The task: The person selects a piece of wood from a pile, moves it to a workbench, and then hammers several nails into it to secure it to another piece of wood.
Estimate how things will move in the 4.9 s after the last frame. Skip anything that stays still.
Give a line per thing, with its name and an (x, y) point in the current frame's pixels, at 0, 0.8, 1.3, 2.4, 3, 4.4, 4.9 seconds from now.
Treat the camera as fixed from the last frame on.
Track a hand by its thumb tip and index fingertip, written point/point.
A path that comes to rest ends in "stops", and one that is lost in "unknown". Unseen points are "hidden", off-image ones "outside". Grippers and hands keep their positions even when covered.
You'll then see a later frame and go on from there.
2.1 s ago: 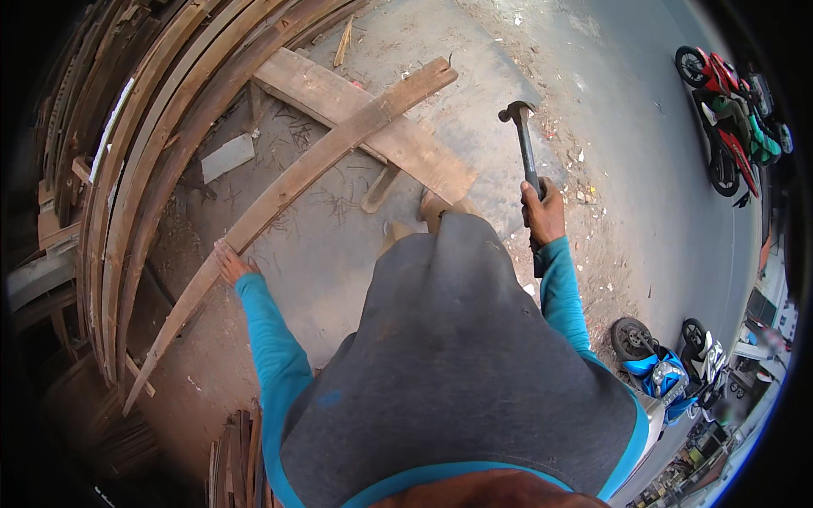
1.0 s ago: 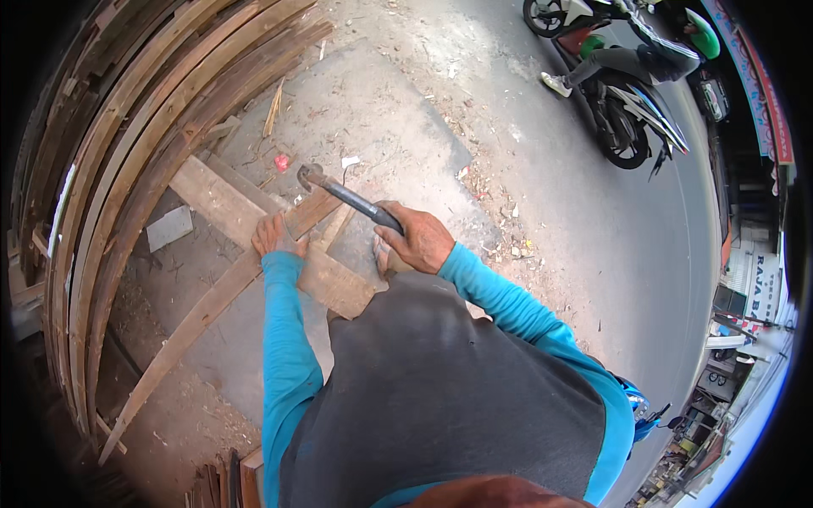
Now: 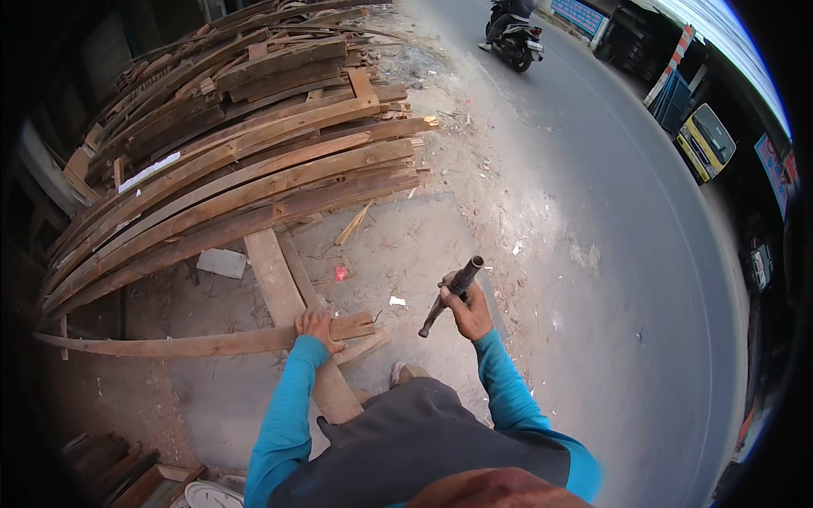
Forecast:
claw hammer with black handle: (448, 293) (430, 279) (409, 270) (327, 282) (353, 274) (301, 316) (301, 313)
long narrow wooden plank: (210, 344) (227, 344) (224, 344) (204, 348) (221, 344) (190, 346) (196, 346)
left hand: (345, 345)/(330, 308) (354, 347)/(334, 317) (355, 348)/(334, 318) (354, 348)/(340, 319) (355, 342)/(340, 315) stops
right hand: (443, 291)/(445, 285) (432, 256)/(435, 263) (420, 241)/(416, 251) (295, 288)/(304, 283) (323, 244)/(340, 250) (273, 336)/(280, 328) (273, 334)/(280, 323)

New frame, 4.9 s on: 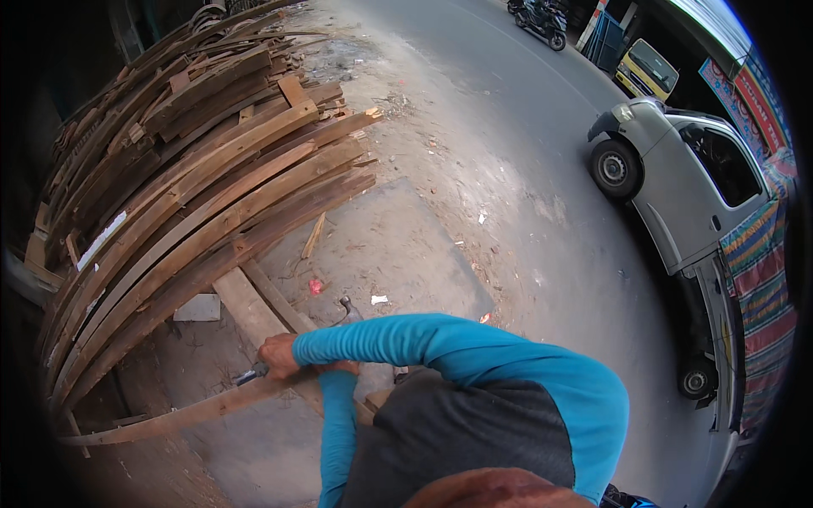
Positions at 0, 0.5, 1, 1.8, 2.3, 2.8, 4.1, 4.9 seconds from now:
claw hammer with black handle: (295, 347) (325, 322) (349, 324) (353, 323) (337, 305) (353, 304) (392, 292) (387, 288)
long narrow wooden plank: (203, 410) (224, 403) (234, 398) (233, 408) (236, 402) (227, 402) (232, 397) (249, 391)
left hand: (361, 359)/(332, 335) (354, 359)/(323, 338) (350, 357)/(319, 336) (349, 361)/(320, 340) (357, 356)/(334, 337) (358, 355)/(331, 333) (360, 356)/(333, 333) (375, 338)/(360, 321)
right hand: (275, 377)/(277, 364) (307, 343)/(308, 334) (327, 344)/(326, 326) (321, 333)/(330, 322) (298, 315)/(300, 294) (314, 285)/(329, 287) (388, 262)/(397, 268) (375, 259)/(388, 270)

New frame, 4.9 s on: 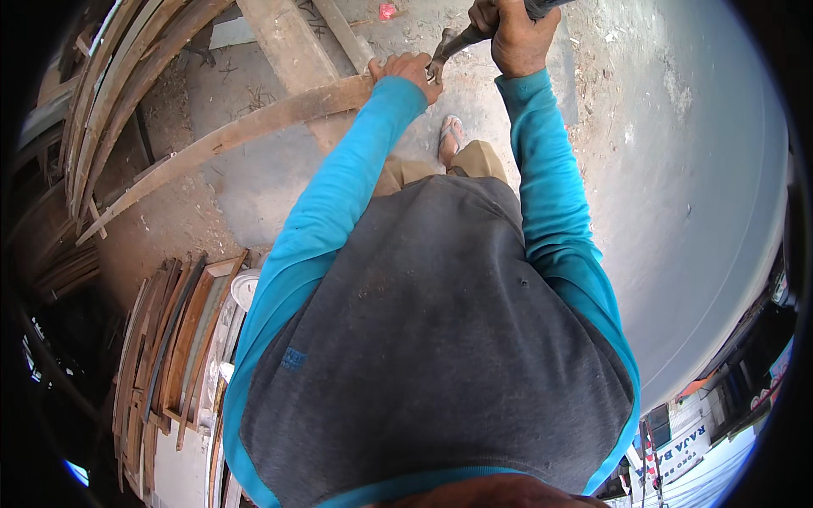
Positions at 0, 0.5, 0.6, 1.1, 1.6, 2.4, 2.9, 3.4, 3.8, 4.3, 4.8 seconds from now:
claw hammer with black handle: (489, 27) (529, 49) (531, 59) (526, 51) (530, 78) (530, 108) (537, 99) (528, 94) (529, 102) (522, 122) (544, 120)
long narrow wooden plank: (252, 126) (249, 129) (248, 131) (252, 129) (252, 126) (248, 126) (246, 128) (235, 130) (239, 127) stops
left hand: (437, 87)/(425, 60) (434, 87)/(425, 68) (433, 87)/(424, 68) (430, 105)/(424, 64) (427, 100)/(425, 67) (430, 102)/(427, 69) (430, 103)/(434, 70) (438, 102)/(436, 69) (439, 97)/(432, 68) (438, 99)/(431, 72) (433, 107)/(435, 56)
right hand: outside/(502, 2) (582, 25)/(566, 38) (594, 46)/(573, 54) (569, 26)/(558, 40) (584, 63)/(571, 73) (593, 109)/(576, 115) (607, 96)/(594, 100) (595, 86)/(581, 94) (599, 114)/(583, 118) (584, 143)/(569, 144) (600, 126)/(589, 129)

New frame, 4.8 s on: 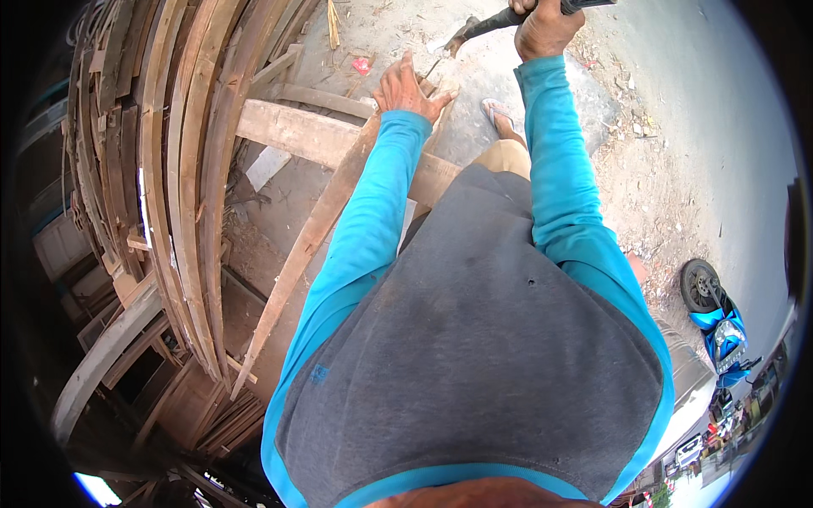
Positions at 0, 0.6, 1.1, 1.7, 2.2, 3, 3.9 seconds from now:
claw hammer with black handle: (513, 17) (541, 158) (535, 136) (509, 111) (521, 75) (496, 116) (505, 107)
long narrow wooden plank: (318, 222) (323, 220) (323, 220) (320, 225) (319, 236) (303, 261) (314, 231)
left hand: (446, 93)/(409, 55) (521, 163)/(540, 140) (515, 135)/(520, 93) (408, 140)/(369, 107) (411, 139)/(376, 113) (420, 127)/(391, 106) (417, 126)/(387, 103)
right hand: outside (581, 171)/(572, 143) (529, 152)/(535, 140) (515, 120)/(511, 126) (515, 100)/(523, 105) (486, 121)/(494, 135) (492, 113)/(496, 127)

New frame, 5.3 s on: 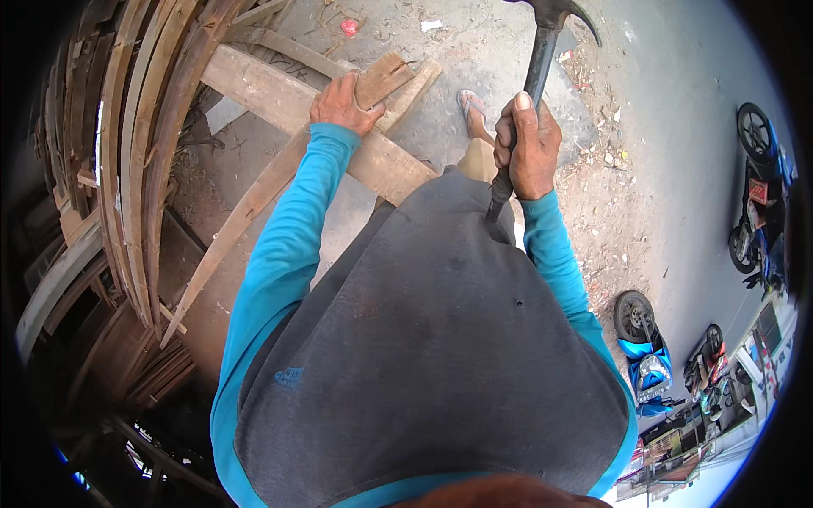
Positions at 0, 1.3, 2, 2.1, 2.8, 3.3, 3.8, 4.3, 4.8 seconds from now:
claw hammer with black handle: (528, 102) (481, 122) (427, 142) (402, 153) (291, 240) (293, 241) (283, 244) (236, 298) (323, 260)
long narrow wooden plank: (260, 194) (249, 206) (232, 231) (232, 231) (224, 240) (223, 241) (222, 239) (223, 234) (212, 227)
left hand: (380, 106)/(356, 77) (396, 97)/(371, 59) (292, 239)/(264, 240) (280, 240)/(243, 239) (252, 206)/(245, 191) (249, 205)/(241, 193) (250, 200)/(242, 188) (252, 203)/(240, 185) (235, 207)/(232, 181)
right hand: (521, 99)/(502, 115) (469, 110)/(479, 136) (414, 152)/(437, 159) (394, 168)/(420, 172) (289, 252)/(306, 247) (289, 253)/(307, 247) (277, 253)/(294, 245) (240, 302)/(256, 296) (321, 273)/(328, 265)

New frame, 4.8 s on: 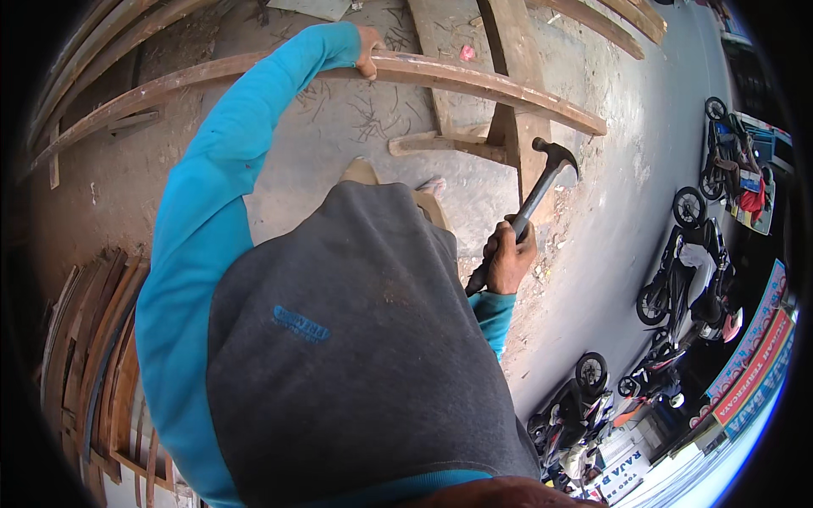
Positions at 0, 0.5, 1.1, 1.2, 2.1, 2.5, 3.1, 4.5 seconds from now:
claw hammer with black handle: (525, 213) (525, 173) (466, 112) (531, 64) (513, 89) (457, 137) (489, 160) (453, 167)
long narrow wooden plank: (318, 62) (317, 47) (313, 43) (314, 45) (315, 41) (338, 34) (314, 93) (307, 85)
left hand: (366, 77)/(378, 54) (392, 45)/(373, 32) (401, 22)/(376, 29) (401, 35)/(379, 41) (404, 28)/(371, 36) (386, 53)/(362, 37) (355, 110)/(372, 75) (359, 87)/(373, 66)
right hand: (507, 223)/(508, 220) (505, 189)/(506, 187) (457, 109)/(461, 122) (510, 69)/(501, 95) (486, 97)/(497, 102) (445, 155)/(457, 168) (473, 175)/(472, 193) (438, 177)/(447, 184)

